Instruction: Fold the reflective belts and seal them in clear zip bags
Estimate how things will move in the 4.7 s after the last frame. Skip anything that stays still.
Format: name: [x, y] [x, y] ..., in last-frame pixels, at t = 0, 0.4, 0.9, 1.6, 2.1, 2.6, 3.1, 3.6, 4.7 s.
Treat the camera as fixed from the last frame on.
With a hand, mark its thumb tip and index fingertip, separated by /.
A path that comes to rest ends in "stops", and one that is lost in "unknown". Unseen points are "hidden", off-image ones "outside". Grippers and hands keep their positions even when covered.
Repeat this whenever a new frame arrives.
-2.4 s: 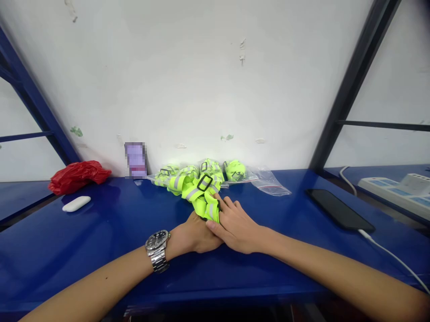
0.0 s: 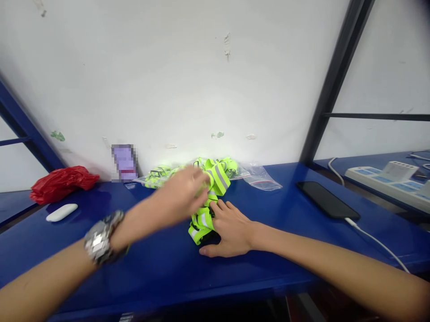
neon yellow reflective belt with black buckle: [207, 204] [201, 196] [197, 199] [194, 198] [199, 200] [200, 199] [201, 198] [202, 209] [205, 196]
left hand: [204, 185]/[205, 184] [209, 239]/[212, 216] [201, 246]/[207, 217] [196, 234]/[203, 220] [187, 221]/[196, 220] [191, 220]/[198, 216] [196, 227]/[199, 218] [198, 217]/[186, 225] [203, 230]/[210, 207]
right hand: [201, 254]/[214, 230] [202, 252]/[207, 228] [208, 248]/[202, 219] [215, 224]/[208, 221] [209, 212]/[205, 215] [211, 216]/[207, 216] [210, 226]/[212, 217] [206, 211]/[218, 223] [204, 223]/[207, 209]

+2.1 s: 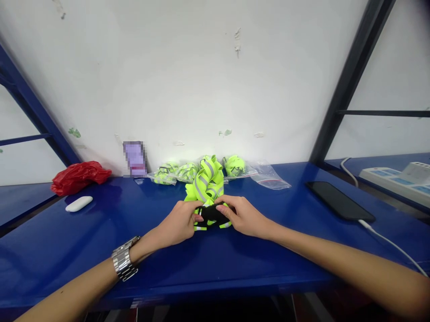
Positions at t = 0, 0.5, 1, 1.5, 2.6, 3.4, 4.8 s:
neon yellow reflective belt with black buckle: [208, 195] [209, 195] [210, 193] [211, 204] [213, 192] [207, 215] [207, 204]
left hand: [196, 215]/[205, 215] [200, 214]/[207, 211] [206, 222]/[208, 213] [207, 211]/[196, 219] [212, 224]/[218, 203] [210, 211]/[206, 216] [209, 224]/[212, 200]
right hand: [218, 207]/[214, 210] [219, 211]/[216, 211] [219, 221]/[220, 213] [215, 206]/[227, 219] [213, 218]/[215, 204] [219, 211]/[224, 218] [214, 217]/[215, 205]

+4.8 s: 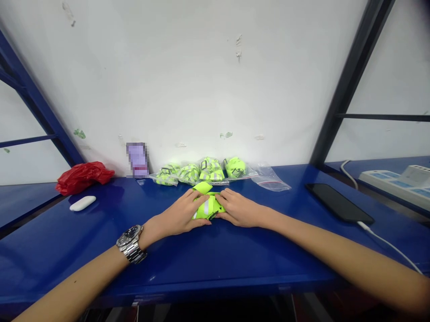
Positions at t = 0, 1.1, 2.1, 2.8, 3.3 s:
neon yellow reflective belt with black buckle: [208, 204] [207, 204] [207, 207] [212, 195] [220, 187]
left hand: [210, 224]/[213, 200] [205, 193]/[209, 183] [200, 221]/[209, 194] [202, 207]/[210, 180] [216, 194]/[215, 167]
right hand: [216, 217]/[216, 205] [218, 190]/[213, 190] [211, 225]/[208, 193] [223, 205]/[214, 183] [233, 196]/[226, 176]

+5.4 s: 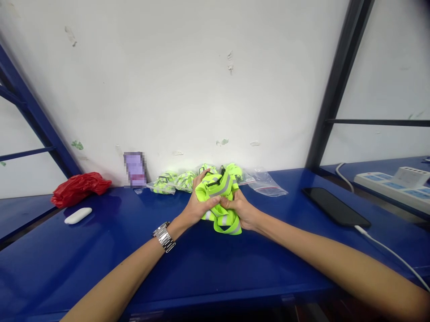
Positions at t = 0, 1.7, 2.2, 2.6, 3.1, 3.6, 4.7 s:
neon yellow reflective belt with black buckle: [219, 199] [202, 181] [218, 191] [219, 196] [223, 197] [250, 170] [252, 170]
clear zip bag: [266, 184] [266, 184] [266, 184] [266, 184] [266, 184] [266, 184] [176, 218]
left hand: [220, 198]/[207, 172] [212, 181]/[193, 167] [221, 189]/[210, 177] [221, 191]/[220, 184] [224, 195]/[224, 188] [223, 200]/[230, 184] [218, 221]/[210, 228]

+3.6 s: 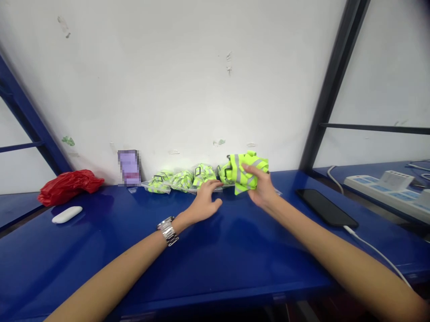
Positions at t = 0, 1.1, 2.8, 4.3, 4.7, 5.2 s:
neon yellow reflective belt with black buckle: [246, 171] [247, 171] [220, 196] [231, 190] [228, 194] [227, 201]
clear zip bag: [274, 190] [170, 218] [171, 210] [188, 210] [189, 202] [182, 203]
left hand: [219, 200]/[225, 184] [213, 221]/[205, 228] [214, 218]/[209, 179] [206, 223]/[201, 182] [205, 216]/[205, 179] [208, 215]/[211, 180]
right hand: [242, 168]/[246, 161] [243, 167]/[246, 160] [217, 200]/[220, 187] [229, 189]/[225, 181] [232, 193]/[222, 185] [230, 203]/[218, 195]

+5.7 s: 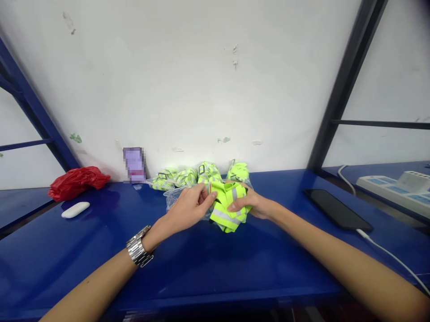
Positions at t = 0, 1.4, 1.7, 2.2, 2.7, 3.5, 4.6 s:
neon yellow reflective belt with black buckle: [228, 205] [226, 199] [227, 198] [223, 194] [224, 194] [220, 203] [220, 201]
clear zip bag: [183, 199] [195, 191] [200, 197] [189, 188] [189, 179] [192, 191] [189, 190]
left hand: [213, 193]/[205, 202] [206, 201]/[202, 205] [204, 207]/[200, 215] [208, 198]/[208, 206] [205, 195]/[206, 200] [208, 219]/[215, 186] [214, 214]/[218, 184]
right hand: [231, 209]/[219, 191] [220, 195]/[223, 186] [221, 190]/[222, 188] [219, 195]/[225, 184] [221, 198]/[226, 191] [216, 195]/[213, 188] [208, 218]/[214, 190]

